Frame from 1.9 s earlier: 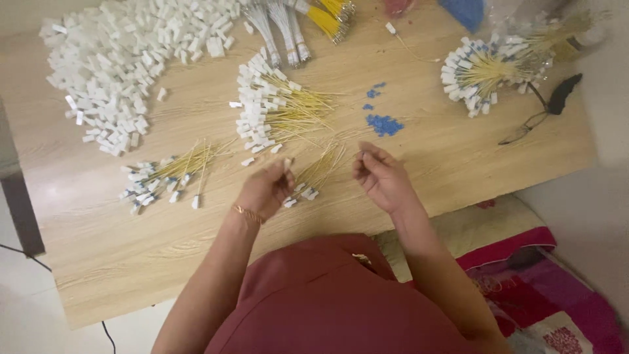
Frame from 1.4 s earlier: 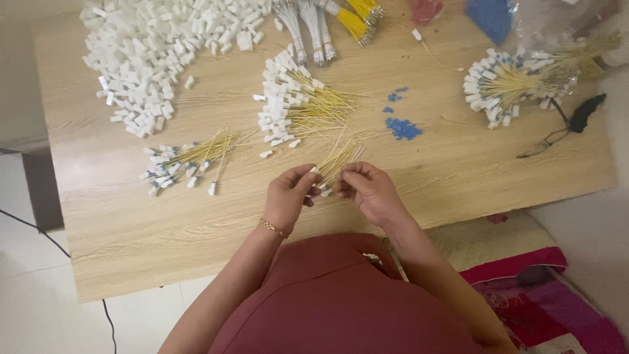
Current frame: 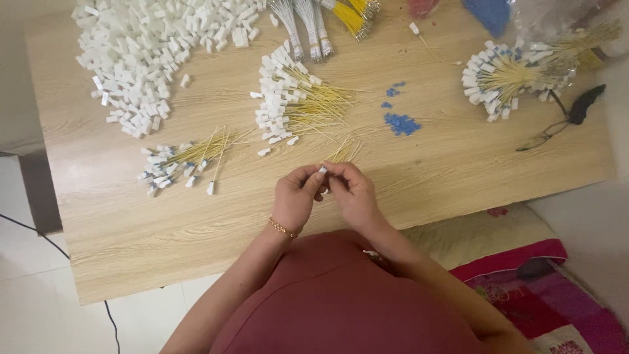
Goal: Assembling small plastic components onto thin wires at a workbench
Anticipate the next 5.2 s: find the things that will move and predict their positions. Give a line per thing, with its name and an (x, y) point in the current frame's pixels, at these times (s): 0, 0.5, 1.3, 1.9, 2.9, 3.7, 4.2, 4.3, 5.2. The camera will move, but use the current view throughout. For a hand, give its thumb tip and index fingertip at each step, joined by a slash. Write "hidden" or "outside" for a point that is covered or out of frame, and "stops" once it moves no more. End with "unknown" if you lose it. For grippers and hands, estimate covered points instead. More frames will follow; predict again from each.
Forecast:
yellow wire with white connector: (292, 141) (297, 148) (304, 160) (303, 169) (320, 170) (323, 169) (297, 168) (297, 168) hidden
yellow wire with white connector: (263, 151) (263, 151) (263, 151) (263, 151) (263, 151) (263, 151) (263, 151) (268, 148) (294, 165)
left hand: (321, 174)/(324, 168) (293, 163)/(294, 155) (309, 167)/(303, 163) (302, 172)/(305, 166) (316, 175)/(319, 166) (322, 174)/(321, 165) (271, 161)/(266, 152) (267, 156)/(261, 150) (292, 170)/(294, 165)
right hand: (329, 179)/(322, 165) (390, 157)/(391, 148) (395, 143)/(402, 138) (355, 157)/(355, 156) (325, 179)/(322, 163) (326, 183)/(324, 162) (400, 136)/(399, 133) (399, 136)/(398, 132) (381, 134)/(381, 130)

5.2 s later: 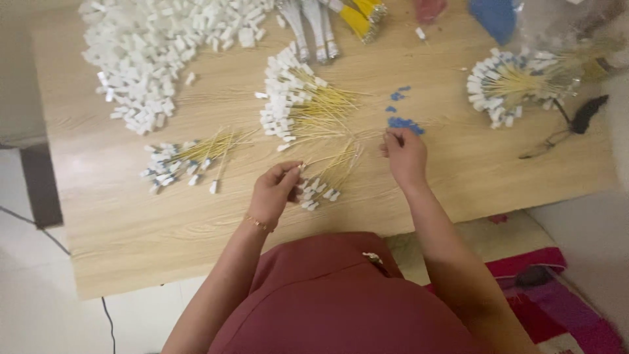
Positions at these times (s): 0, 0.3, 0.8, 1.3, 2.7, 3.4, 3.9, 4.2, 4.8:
yellow wire with white connector: (301, 166) (310, 163) (320, 168) (320, 165) (300, 169) hidden hidden hidden hidden
yellow wire with white connector: (283, 147) (283, 147) (283, 147) (283, 147) (285, 147) (299, 163) (323, 171) stops
left hand: (297, 171)/(299, 165) (308, 166)/(310, 161) (318, 173)/(321, 166) (318, 171)/(320, 166) (283, 153)/(282, 145) (301, 168)/(298, 160) (322, 176)/(323, 164) (326, 176)/(324, 170) (321, 172)/(318, 171)
right hand: (387, 137)/(387, 133) (338, 163)/(337, 158) (326, 164)/(333, 155) (327, 169)/(326, 161) (394, 135)/(399, 135) (392, 149)/(393, 150) (329, 169)/(328, 163) (328, 166)/(327, 163) (332, 180)/(328, 161)

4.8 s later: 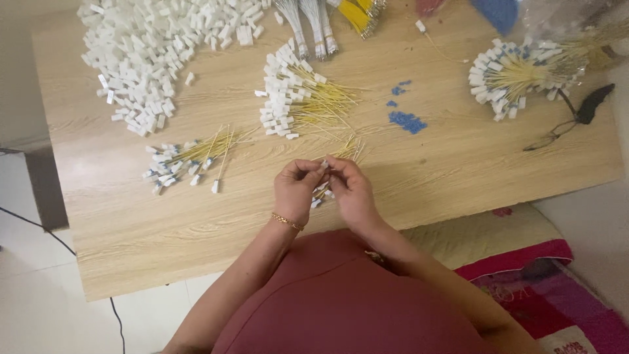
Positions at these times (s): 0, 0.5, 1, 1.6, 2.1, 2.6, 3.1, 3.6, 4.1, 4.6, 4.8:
yellow wire with white connector: (292, 136) (292, 136) (297, 138) (296, 158) (317, 163) (322, 167) (325, 165) (326, 164) hidden hidden hidden
yellow wire with white connector: hidden hidden hidden hidden (286, 133) (286, 133) (286, 133) (286, 133) (286, 133) (292, 140) (295, 143)
left hand: (321, 169)/(318, 168) (312, 167)/(310, 162) (295, 147)/(293, 140) (299, 164)/(299, 158) (314, 166)/(316, 160) (321, 175)/(325, 163) (324, 172)/(328, 161) (325, 172)/(328, 161) (299, 156)/(297, 145) (291, 142)/(288, 132) (291, 139)/(289, 131)
right hand: (332, 177)/(327, 158) (386, 149)/(384, 142) (396, 142)/(393, 134) (385, 136)/(387, 139) (339, 162)/(335, 156) (332, 162)/(332, 154) (329, 164)/(328, 158) (332, 172)/(327, 158) (385, 140)/(386, 136) (379, 139)/(386, 138) (377, 146)/(381, 147)

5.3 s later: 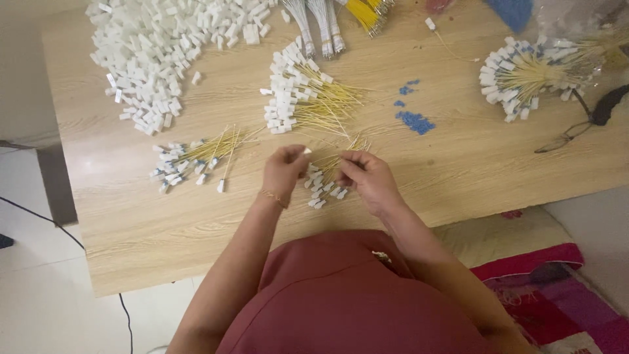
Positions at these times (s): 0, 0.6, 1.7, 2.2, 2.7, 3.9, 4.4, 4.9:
yellow wire with white connector: (307, 151) (329, 169) hidden hidden hidden hidden hidden hidden
yellow wire with white connector: hidden hidden hidden hidden (290, 144) (314, 161) (320, 166) (324, 168)
left hand: (312, 159)/(306, 151) (333, 174)/(331, 160) (319, 167)/(321, 155) (293, 140)/(287, 132) (296, 146)/(295, 138) (311, 164)/(315, 157) (319, 170)/(321, 164) (324, 174)/(327, 166)
right hand: (342, 164)/(342, 156) (334, 165)/(337, 157) (376, 159)/(376, 151) (411, 140)/(412, 130) (400, 122)/(399, 117) (348, 160)/(346, 147) (343, 160)/(341, 158) (333, 165)/(334, 158)

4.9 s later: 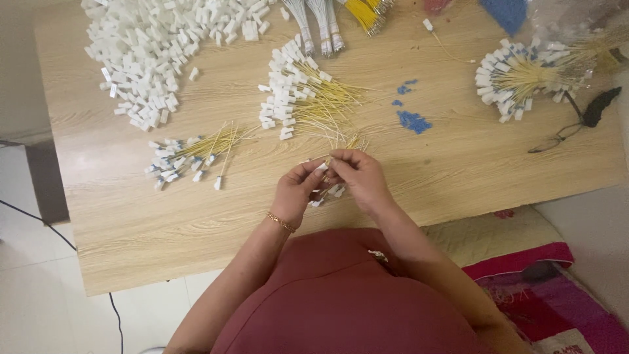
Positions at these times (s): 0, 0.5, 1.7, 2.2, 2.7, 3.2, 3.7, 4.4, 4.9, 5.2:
yellow wire with white connector: hidden hidden hidden (300, 148) (300, 148) (300, 148) (300, 148) (309, 157) (317, 162) (317, 154)
left hand: (322, 172)/(325, 164) (327, 169)/(329, 160) (328, 167)/(327, 159) (295, 135)/(290, 124) (293, 137)/(289, 123) (288, 148)/(288, 139) (287, 151)/(287, 144) (306, 163)/(304, 154) (314, 165)/(311, 159) (316, 159)/(314, 154)
right hand: (331, 162)/(333, 155) (327, 164)/(325, 161) (336, 174)/(330, 158) (405, 135)/(407, 127) (398, 120)/(400, 116) (385, 114)/(390, 117) (320, 162)/(318, 161) (310, 155)/(314, 149) (315, 159)/(318, 154) (318, 159)/(317, 147)

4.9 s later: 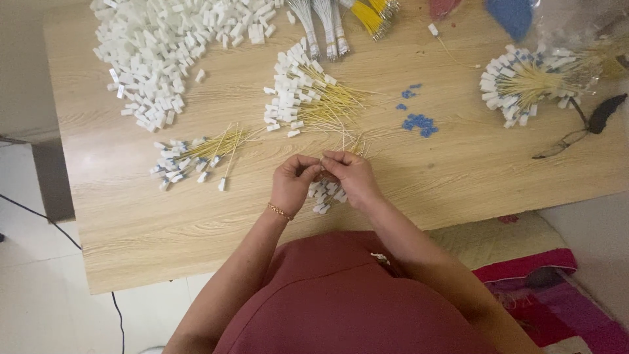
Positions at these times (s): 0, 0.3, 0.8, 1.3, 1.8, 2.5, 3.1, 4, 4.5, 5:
yellow wire with white connector: hidden hidden hidden hidden hidden (299, 128) (309, 162) (325, 168) (327, 167) (325, 163)
small blue plastic clip: hidden hidden hidden hidden hidden hidden (349, 148) hidden hidden (330, 159)
left hand: (318, 166)/(316, 161) (321, 161)/(318, 156) (319, 158)/(316, 155) (318, 164)/(316, 160) (304, 133)/(294, 122) (300, 134)/(300, 125) (308, 165)/(305, 158) (327, 174)/(324, 161) (327, 174)/(324, 161) (326, 169)/(324, 159)
right hand: (320, 160)/(322, 156) (322, 161)/(322, 148) (325, 163)/(322, 151) (340, 167)/(337, 163) (411, 121)/(413, 118) (403, 107)/(406, 108) (352, 148)/(348, 146) (329, 163)/(335, 159) (329, 165)/(336, 159) (329, 166)/(330, 155)

